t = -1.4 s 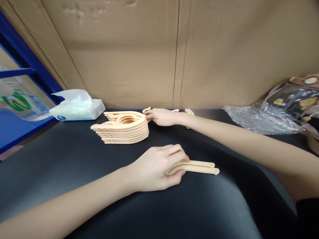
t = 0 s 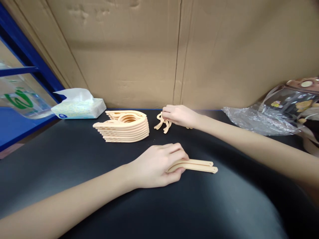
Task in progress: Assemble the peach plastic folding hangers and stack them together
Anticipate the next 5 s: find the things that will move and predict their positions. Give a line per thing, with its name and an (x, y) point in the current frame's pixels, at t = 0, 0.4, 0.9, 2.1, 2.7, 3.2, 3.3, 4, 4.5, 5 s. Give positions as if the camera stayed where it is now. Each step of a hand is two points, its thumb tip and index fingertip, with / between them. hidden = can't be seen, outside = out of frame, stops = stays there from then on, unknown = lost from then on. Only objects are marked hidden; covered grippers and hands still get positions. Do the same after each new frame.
peach hanger hook: hidden (177, 119) (177, 119) (198, 142) (198, 144) (196, 145) stops
right hand: (166, 117)/(165, 120) (182, 116)/(180, 119) (178, 119)/(180, 119) (207, 149)/(208, 153) (207, 151)/(209, 154) (204, 150)/(208, 155) (203, 150)/(208, 155) (202, 153)/(205, 155) (208, 137)/(202, 132) (208, 138)/(201, 132)

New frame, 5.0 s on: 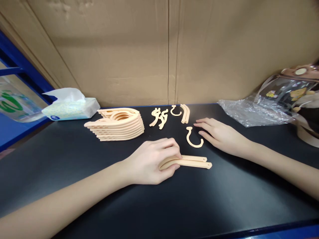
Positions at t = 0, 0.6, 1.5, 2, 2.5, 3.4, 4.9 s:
small peach hanger end piece: (155, 119) (155, 119) (153, 115) (151, 118) (150, 122) (153, 138) (173, 132)
small peach hanger end piece: hidden (158, 114) (157, 117) (156, 120) (156, 124) (162, 141) (173, 139)
left hand: (177, 166)/(180, 163) (169, 139)/(167, 126) (174, 143)/(159, 124) (171, 141)/(161, 126) (159, 138)/(158, 133) (146, 156)/(153, 163) (168, 146)/(166, 149)

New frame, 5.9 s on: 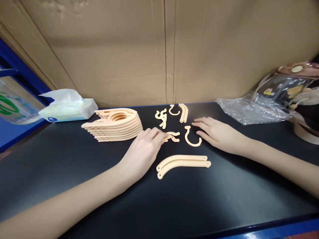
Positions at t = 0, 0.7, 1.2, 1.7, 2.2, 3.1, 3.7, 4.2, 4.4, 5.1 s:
small peach hanger end piece: (170, 134) (167, 134) (162, 140) (162, 143) (162, 139) (162, 138) (163, 138) (161, 134) stops
small peach hanger end piece: (171, 138) (170, 138) (173, 138) (171, 140) (170, 136) (170, 134) (171, 133) (170, 130) stops
left hand: (162, 140)/(168, 138) (161, 140)/(163, 132) (162, 141)/(169, 127) (161, 145)/(170, 140) (165, 140)/(169, 135) (166, 139)/(168, 134) (168, 142)/(168, 138) (169, 143)/(168, 136) stops

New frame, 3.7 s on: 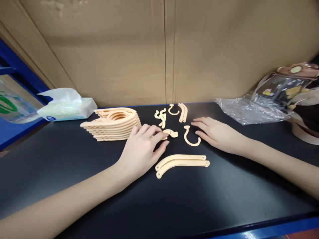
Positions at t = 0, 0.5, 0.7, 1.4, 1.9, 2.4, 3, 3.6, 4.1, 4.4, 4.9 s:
peach curved hanger arm: (181, 163) (181, 163) (181, 163) (181, 163) (181, 163) (183, 164) (190, 164) (156, 160) (169, 154) (169, 157) (171, 155)
peach curved hanger arm: (179, 157) (179, 157) (179, 157) (179, 157) (179, 157) (181, 155) (183, 156) (181, 165) stops
peach hanger hook: (186, 140) (186, 140) (186, 140) (186, 140) (186, 140) (189, 141) (193, 124) (192, 123) (193, 127) (194, 127) (197, 129)
small peach hanger end piece: (161, 137) (160, 133) (160, 132) (159, 134) (157, 133) stops
left hand: (166, 141)/(167, 137) (168, 143)/(167, 136) (168, 143)/(168, 134) (167, 143)/(168, 134) (172, 147)/(171, 141) (171, 168)/(170, 165) (177, 157)/(176, 156) (172, 139)/(173, 148) (173, 148)/(167, 158) (178, 159)/(165, 158) (177, 158)/(168, 156)
right hand: (197, 132)/(192, 124) (197, 132)/(191, 125) (197, 132)/(191, 125) (197, 132)/(191, 125) (197, 131)/(190, 120) (197, 133)/(188, 131) (193, 134)/(196, 139) (192, 136)/(197, 141) (193, 137)/(197, 143) (193, 138)/(196, 140) (194, 142)/(195, 140)

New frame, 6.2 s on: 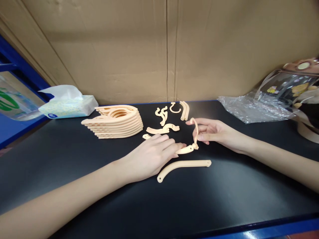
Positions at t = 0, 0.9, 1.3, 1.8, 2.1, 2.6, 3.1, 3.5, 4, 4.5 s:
peach curved hanger arm: (171, 149) (172, 147) (168, 143) stops
left hand: (179, 156)/(183, 148) (178, 152)/(183, 144) (174, 148)/(179, 145) (175, 149)/(180, 144) (176, 150)/(182, 145) (174, 148)/(183, 142) (175, 148)/(183, 142) (175, 148)/(182, 143) (175, 150)/(185, 145) (173, 148)/(183, 143)
right hand: (195, 138)/(184, 124) (193, 143)/(182, 125) (196, 135)/(186, 116) (196, 135)/(186, 115) (195, 136)/(186, 118) (194, 134)/(189, 121) (195, 133)/(188, 119) (195, 133)/(187, 119) (193, 135)/(186, 122) (193, 134)/(190, 120)

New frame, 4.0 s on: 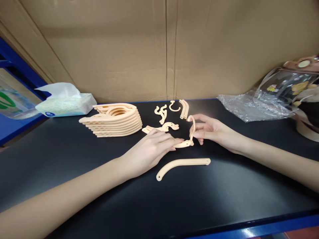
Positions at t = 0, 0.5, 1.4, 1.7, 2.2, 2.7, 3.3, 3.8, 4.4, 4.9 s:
left hand: (174, 149)/(185, 143) (172, 146)/(182, 141) (171, 146)/(182, 142) (171, 147)/(183, 142) (171, 146)/(182, 142) (170, 146)/(180, 142) (173, 147)/(181, 143) (172, 146)/(180, 142) (170, 145)/(179, 142) (172, 143)/(178, 139)

